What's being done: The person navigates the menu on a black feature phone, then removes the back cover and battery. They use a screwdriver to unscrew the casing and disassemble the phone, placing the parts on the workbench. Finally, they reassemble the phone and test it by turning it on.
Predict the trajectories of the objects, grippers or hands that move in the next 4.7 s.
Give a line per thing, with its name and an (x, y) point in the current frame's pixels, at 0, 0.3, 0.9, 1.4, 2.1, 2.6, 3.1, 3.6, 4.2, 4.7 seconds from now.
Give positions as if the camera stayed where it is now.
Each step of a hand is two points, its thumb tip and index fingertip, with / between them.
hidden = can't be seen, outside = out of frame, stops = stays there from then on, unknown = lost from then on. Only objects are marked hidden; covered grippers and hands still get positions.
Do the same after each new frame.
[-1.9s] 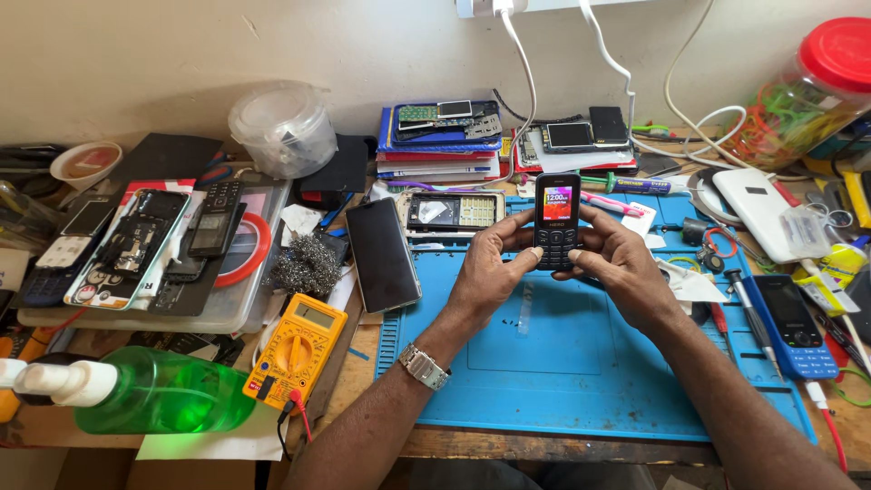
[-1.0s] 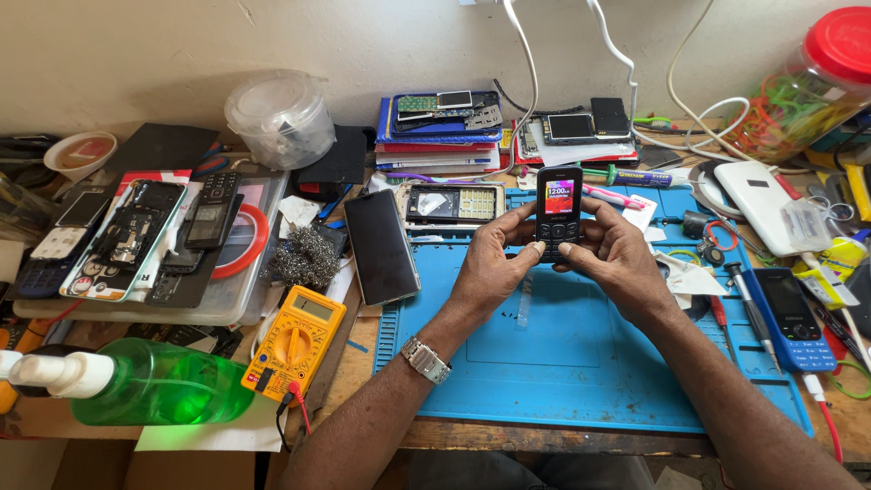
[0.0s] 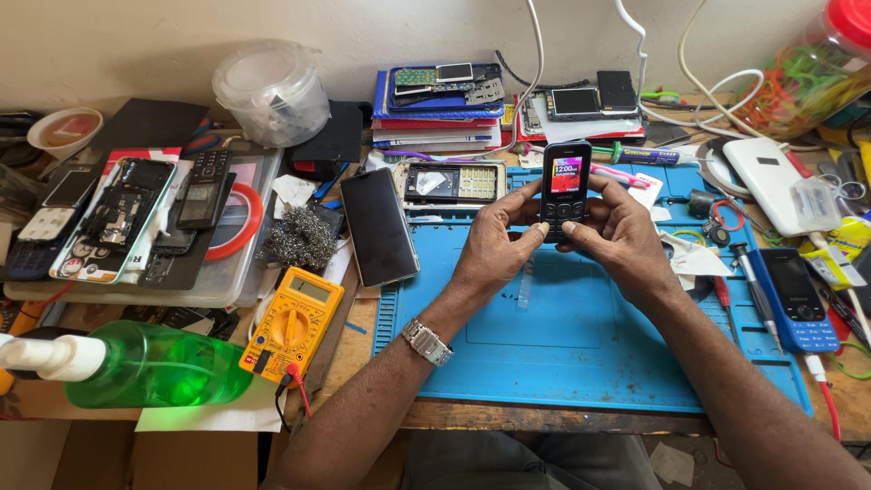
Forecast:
left hand: (546, 229)/(548, 179) (549, 228)/(550, 177) (547, 226)/(546, 173) (536, 206)/(546, 196) (543, 224)/(550, 192) (549, 222)/(552, 188) (545, 228)/(549, 187) (552, 229)/(552, 187) stops
right hand: (566, 227)/(568, 181) (566, 226)/(568, 181) (574, 218)/(566, 178) (581, 201)/(556, 204) (588, 194)/(562, 194) (562, 220)/(561, 187) (571, 220)/(560, 190) (560, 227)/(559, 187) (563, 224)/(557, 186) (573, 213)/(557, 194)

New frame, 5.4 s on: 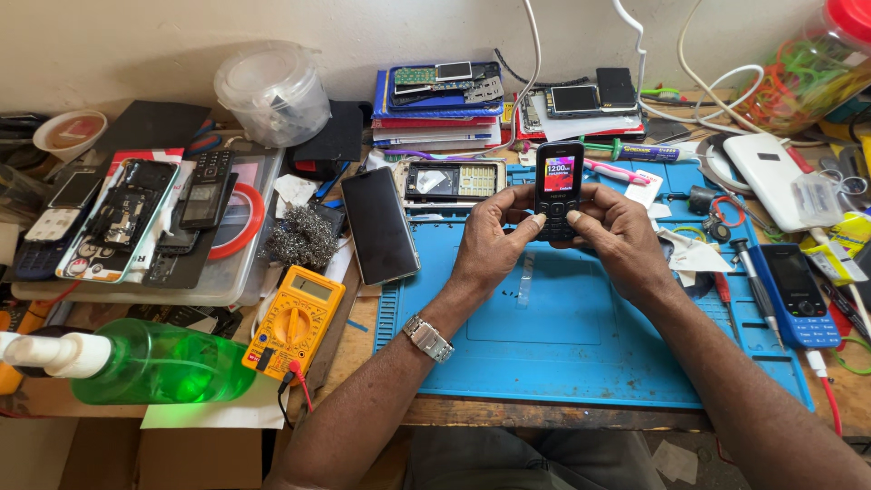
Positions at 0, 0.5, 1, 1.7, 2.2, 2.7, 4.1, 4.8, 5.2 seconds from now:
black feature phone: (558, 192) (558, 194) (561, 194) (556, 194) (557, 195) (533, 207) (515, 237) (521, 236) (531, 243)
left hand: (546, 220)/(547, 190) (545, 213)/(546, 195) (550, 220)/(548, 195) (550, 220)/(546, 192) (548, 219)/(544, 189) (510, 188)/(550, 200) (508, 184)/(509, 178) (526, 186)/(521, 183) (538, 196)/(539, 195)
right hand: (571, 214)/(558, 198) (571, 209)/(558, 199) (561, 219)/(557, 200) (573, 212)/(556, 198) (569, 215)/(557, 198) (572, 224)/(565, 195) (538, 281)/(528, 263) (537, 285)/(530, 267) (541, 278)/(541, 245)

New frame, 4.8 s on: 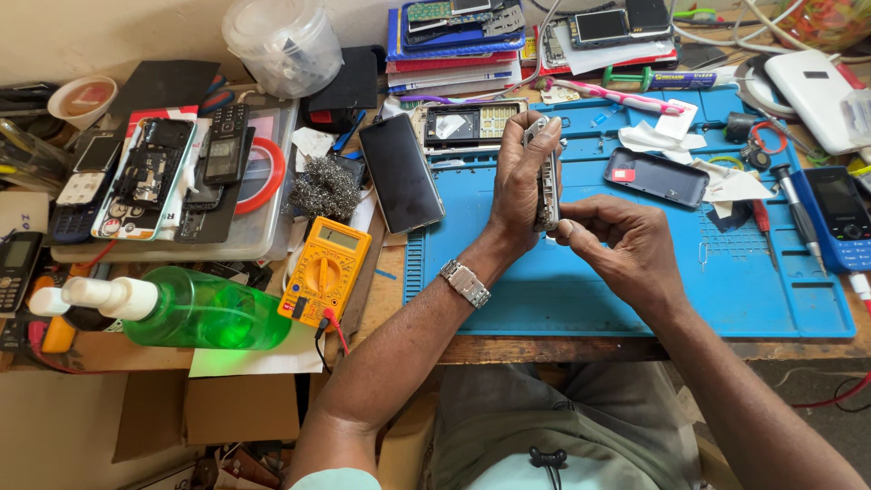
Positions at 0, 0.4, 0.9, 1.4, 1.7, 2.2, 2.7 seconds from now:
black feature phone: (547, 180) (558, 186) (572, 198) (570, 200) (593, 210) (573, 212) (605, 196)
left hand: (554, 124)/(546, 123) (566, 135)/(566, 135) (563, 139)/(592, 149) (559, 142)/(587, 160) (572, 147)/(609, 145) (570, 141)/(593, 121) (616, 231)/(614, 138)
right hand: (564, 229)/(556, 212) (568, 222)/(568, 188) (583, 206)/(590, 132) (587, 205)/(587, 144) (606, 180)/(592, 151) (587, 198)/(583, 147) (621, 189)/(627, 136)

